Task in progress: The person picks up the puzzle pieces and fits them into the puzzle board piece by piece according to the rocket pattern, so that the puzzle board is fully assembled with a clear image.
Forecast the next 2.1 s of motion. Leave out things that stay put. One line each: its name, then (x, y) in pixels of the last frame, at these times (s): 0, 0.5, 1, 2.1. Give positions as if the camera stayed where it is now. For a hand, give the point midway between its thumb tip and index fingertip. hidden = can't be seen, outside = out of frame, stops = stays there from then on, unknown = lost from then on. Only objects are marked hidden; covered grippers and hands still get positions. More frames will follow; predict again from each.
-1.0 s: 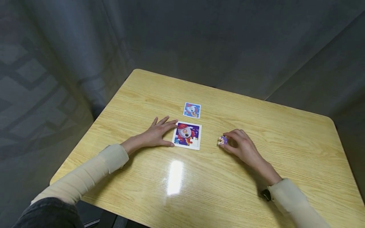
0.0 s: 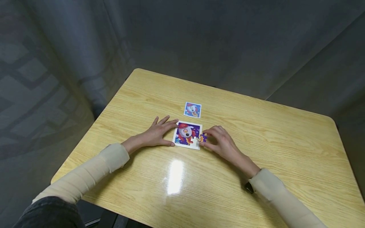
purple and orange jigsaw piece: (202, 138) (195, 141) stops
right hand: (205, 141) (198, 142) stops

